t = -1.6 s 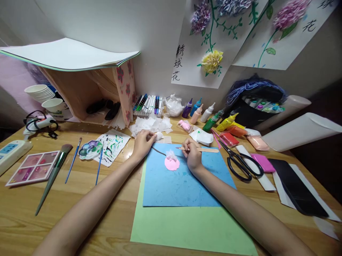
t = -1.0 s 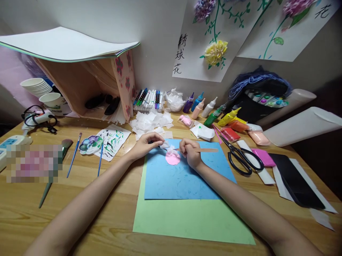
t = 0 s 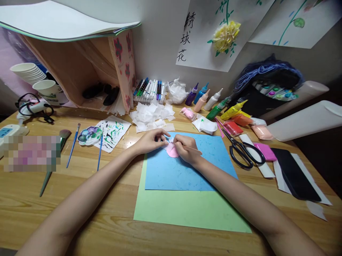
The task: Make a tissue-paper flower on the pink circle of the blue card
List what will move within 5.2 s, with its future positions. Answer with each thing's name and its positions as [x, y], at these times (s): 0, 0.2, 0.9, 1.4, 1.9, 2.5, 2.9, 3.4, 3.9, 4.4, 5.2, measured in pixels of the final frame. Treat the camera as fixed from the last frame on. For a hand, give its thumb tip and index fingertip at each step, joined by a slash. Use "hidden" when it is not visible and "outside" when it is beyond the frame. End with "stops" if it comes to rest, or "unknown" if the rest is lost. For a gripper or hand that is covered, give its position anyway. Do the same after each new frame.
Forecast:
wooden sculpting stick: [188, 147] [189, 148] [188, 149] [190, 147] [190, 148] [188, 146] [188, 146] [188, 146] [198, 144] [196, 140] [190, 142]
small white tissue square: hidden hidden hidden hidden hidden hidden hidden hidden hidden [164, 122] [171, 133]
left hand: [168, 144]/[170, 138] [169, 143]/[170, 136] [171, 142]/[171, 135] [170, 142]/[171, 135] [170, 141]/[171, 135] [170, 140]/[171, 136] [170, 139]/[171, 136] [167, 134]/[168, 135] [160, 123]/[158, 120] [164, 118]/[165, 125] [168, 131]/[168, 134]
right hand: [176, 141]/[177, 148] [177, 142]/[178, 148] [176, 143]/[177, 150] [178, 142]/[177, 149] [177, 141]/[178, 149] [177, 140]/[177, 148] [176, 140]/[177, 148] [177, 140]/[179, 149] [185, 138]/[185, 146] [186, 128]/[181, 128] [180, 132]/[175, 136]

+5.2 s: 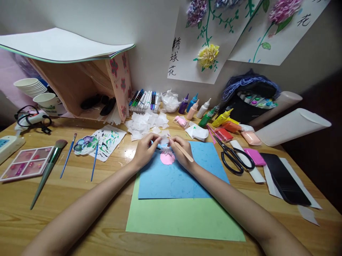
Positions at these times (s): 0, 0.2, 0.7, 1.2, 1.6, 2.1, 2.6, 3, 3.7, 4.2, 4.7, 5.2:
wooden sculpting stick: [182, 149] [192, 152] [182, 153] [187, 157] [180, 155] [179, 153] [178, 152] [179, 154] [181, 153] [178, 153] stops
small white tissue square: [164, 141] [166, 151] [165, 154] [167, 151] stops
left hand: [161, 139]/[161, 143] [163, 153]/[163, 156] [162, 154]/[162, 155] [163, 149]/[163, 151] [164, 149]/[162, 151] [163, 150]/[162, 152] [163, 150]/[162, 152] [163, 150]/[162, 152] [163, 150]/[162, 152] [163, 150]/[162, 152] [163, 148]/[161, 152] [163, 147]/[160, 152]
right hand: [172, 140]/[168, 144] [183, 139]/[173, 145] [172, 144]/[169, 156] [177, 145]/[173, 157] [171, 147]/[170, 158] [170, 144]/[169, 157] stops

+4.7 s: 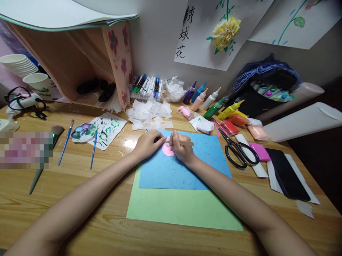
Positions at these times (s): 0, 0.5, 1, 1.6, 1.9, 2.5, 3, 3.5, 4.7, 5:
wooden sculpting stick: [182, 143] [181, 143] [190, 144] [198, 137] [194, 140] [192, 143] [185, 146] [187, 145] [182, 145] [182, 145]
small white tissue square: hidden hidden hidden [158, 122] [165, 138] [149, 124] [161, 135] [168, 142] stops
left hand: [165, 138]/[162, 143] [165, 137]/[162, 143] [156, 129]/[154, 125] [156, 126]/[153, 129] [162, 136]/[161, 136] [150, 126]/[149, 122] [161, 136]/[160, 130] [168, 144]/[167, 136] [165, 142]/[166, 135] [165, 142]/[166, 135]
right hand: [174, 133]/[171, 147] [174, 133]/[172, 147] [184, 132]/[177, 147] [193, 124]/[184, 142] [188, 128]/[181, 147] [186, 131]/[179, 148] [175, 137]/[173, 149] [179, 135]/[175, 148] [173, 135]/[173, 148] [173, 135]/[171, 148]

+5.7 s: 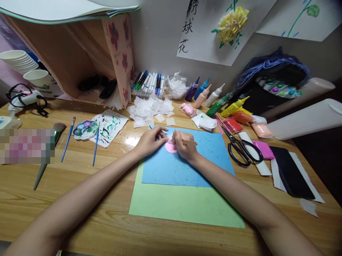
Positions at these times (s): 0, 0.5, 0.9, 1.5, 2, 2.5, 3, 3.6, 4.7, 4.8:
wooden sculpting stick: [184, 142] [185, 141] [189, 143] [193, 143] [197, 148] [186, 143] [187, 142] [186, 146] [184, 142] [184, 142]
small white tissue square: hidden hidden hidden hidden [153, 127] [168, 143] [169, 139] stops
left hand: [167, 139]/[169, 132] [167, 139]/[168, 133] [153, 124]/[154, 124] [153, 125]/[153, 122] [159, 127]/[158, 128] [167, 150]/[168, 142] [167, 143]/[167, 138] [168, 140]/[168, 134] [168, 137]/[168, 135] [168, 136]/[168, 134]
right hand: [176, 131]/[175, 145] [176, 131]/[173, 144] [181, 131]/[177, 145] [186, 130]/[179, 146] [187, 134]/[180, 150] [175, 134]/[174, 147] [177, 132]/[174, 145] [175, 137]/[175, 149] [174, 131]/[173, 146] [175, 131]/[173, 146]

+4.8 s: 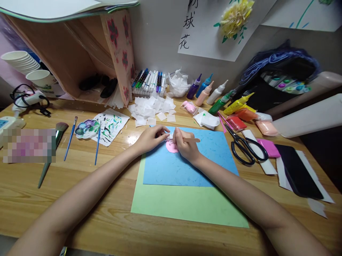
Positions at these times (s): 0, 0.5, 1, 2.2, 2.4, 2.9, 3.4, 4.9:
wooden sculpting stick: [186, 140] [187, 140] [187, 140] [192, 146] [194, 149] [197, 141] [187, 146] [189, 141]
small white tissue square: hidden hidden hidden hidden [147, 117] [146, 120] [169, 146] [170, 139]
left hand: [169, 135]/[170, 133] [169, 134]/[169, 135] [169, 134]/[170, 135] [149, 122]/[145, 121] [149, 121]/[146, 123] [145, 117]/[148, 118] [168, 144]/[168, 149] [166, 140]/[166, 141]
right hand: [176, 130]/[175, 144] [177, 130]/[175, 145] [178, 130]/[176, 145] [182, 134]/[179, 148] [183, 136]/[180, 151] [189, 128]/[182, 144] [174, 138]/[176, 150] [177, 131]/[176, 144]

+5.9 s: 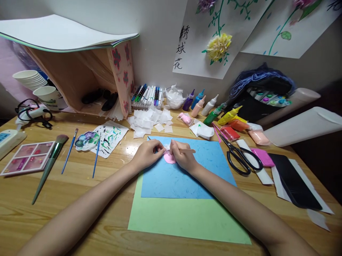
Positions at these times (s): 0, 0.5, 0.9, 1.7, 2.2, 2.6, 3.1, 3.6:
left hand: [165, 150]/[163, 152] [165, 150]/[162, 152] [165, 150]/[163, 152] [164, 150]/[163, 153] [165, 148]/[162, 152] [164, 146]/[162, 152] [164, 146]/[161, 153] [156, 139]/[154, 144]

